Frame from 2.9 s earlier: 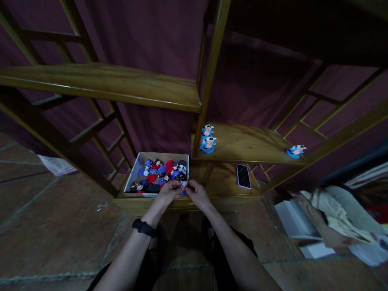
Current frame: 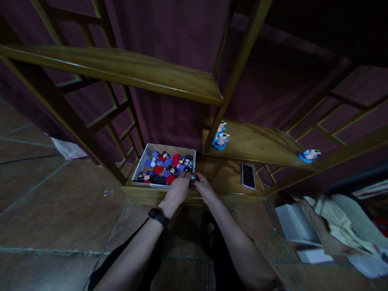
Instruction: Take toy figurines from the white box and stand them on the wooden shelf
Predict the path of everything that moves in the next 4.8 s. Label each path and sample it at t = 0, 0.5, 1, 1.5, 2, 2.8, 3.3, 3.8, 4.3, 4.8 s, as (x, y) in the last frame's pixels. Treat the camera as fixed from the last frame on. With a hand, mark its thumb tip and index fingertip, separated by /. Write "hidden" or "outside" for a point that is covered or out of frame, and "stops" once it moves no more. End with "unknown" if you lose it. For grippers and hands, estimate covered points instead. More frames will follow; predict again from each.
light blue figurine with round base: (192, 178) (189, 175) (189, 174) (188, 173) (187, 173) (184, 174) (175, 177) (171, 177) (176, 175) (177, 173)
left hand: (186, 182)/(191, 177) (190, 178)/(190, 176) (190, 174)/(188, 173) (188, 173)/(187, 171) (186, 174)/(185, 172) (182, 175)/(182, 172) (173, 178)/(173, 177) (168, 178)/(168, 177) (174, 175)/(172, 173) (175, 174)/(174, 171)
right hand: (191, 182)/(191, 177) (191, 177)/(191, 176) (192, 176)/(192, 173) (191, 175)/(191, 172) (189, 178)/(190, 173) (187, 174)/(186, 174) (180, 177)/(180, 176) (175, 178)/(175, 177) (179, 172)/(179, 174) (181, 171)/(181, 173)

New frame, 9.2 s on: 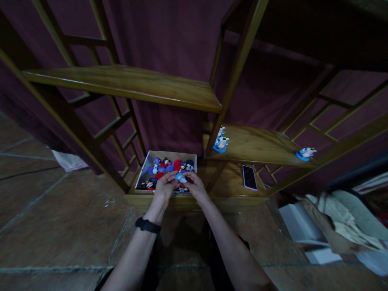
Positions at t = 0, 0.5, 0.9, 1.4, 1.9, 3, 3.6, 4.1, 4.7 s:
left hand: (182, 181)/(179, 173) (182, 180)/(181, 174) (183, 182)/(181, 176) (184, 183)/(183, 176) (185, 184)/(186, 177) (182, 180)/(181, 173) (182, 181)/(182, 172) (182, 177)/(181, 172) (180, 176)/(179, 177)

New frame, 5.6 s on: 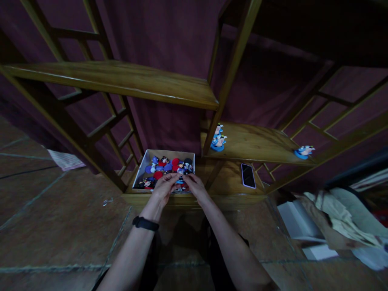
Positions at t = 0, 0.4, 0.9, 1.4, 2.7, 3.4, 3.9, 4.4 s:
light blue figurine with round base: (180, 179) (181, 182) (181, 179) (182, 179) (186, 180) (188, 181) (182, 177) (182, 179)
left hand: (182, 176)/(180, 176) (183, 177)/(182, 177) (181, 177)/(181, 177) (183, 177)/(182, 176) (180, 188)/(184, 176) (181, 189)/(186, 177) (185, 182)/(184, 176) (187, 184)/(183, 178)

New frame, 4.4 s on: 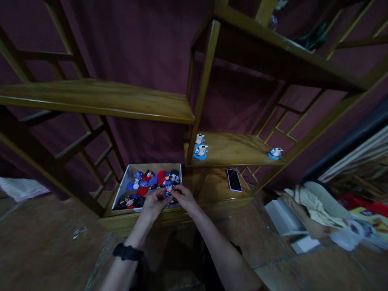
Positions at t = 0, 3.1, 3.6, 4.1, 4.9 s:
light blue figurine with round base: (169, 192) (262, 143) (265, 141) (265, 145) (265, 145)
right hand: (171, 191)/(170, 192) (267, 144)/(263, 142) (270, 142)/(265, 140) (243, 178)/(236, 175) (176, 184)/(172, 182)

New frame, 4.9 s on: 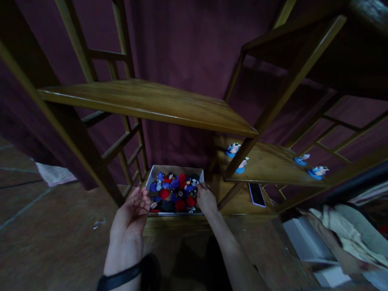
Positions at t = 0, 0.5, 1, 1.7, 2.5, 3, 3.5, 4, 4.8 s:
left hand: (141, 195)/(139, 189) (140, 194)/(138, 189) (141, 195)/(140, 189) (143, 195)/(141, 190) (143, 195)/(142, 190) (147, 194)/(146, 189) (177, 195)/(176, 188) (180, 193)/(178, 186) (186, 191)/(183, 188)
right hand: (201, 191)/(196, 188) (196, 190)/(194, 184) (197, 190)/(193, 186) (193, 191)/(191, 194) (185, 198)/(186, 188) (185, 194)/(183, 187) (181, 197)/(181, 189) (190, 192)/(187, 183) (192, 190)/(190, 184)

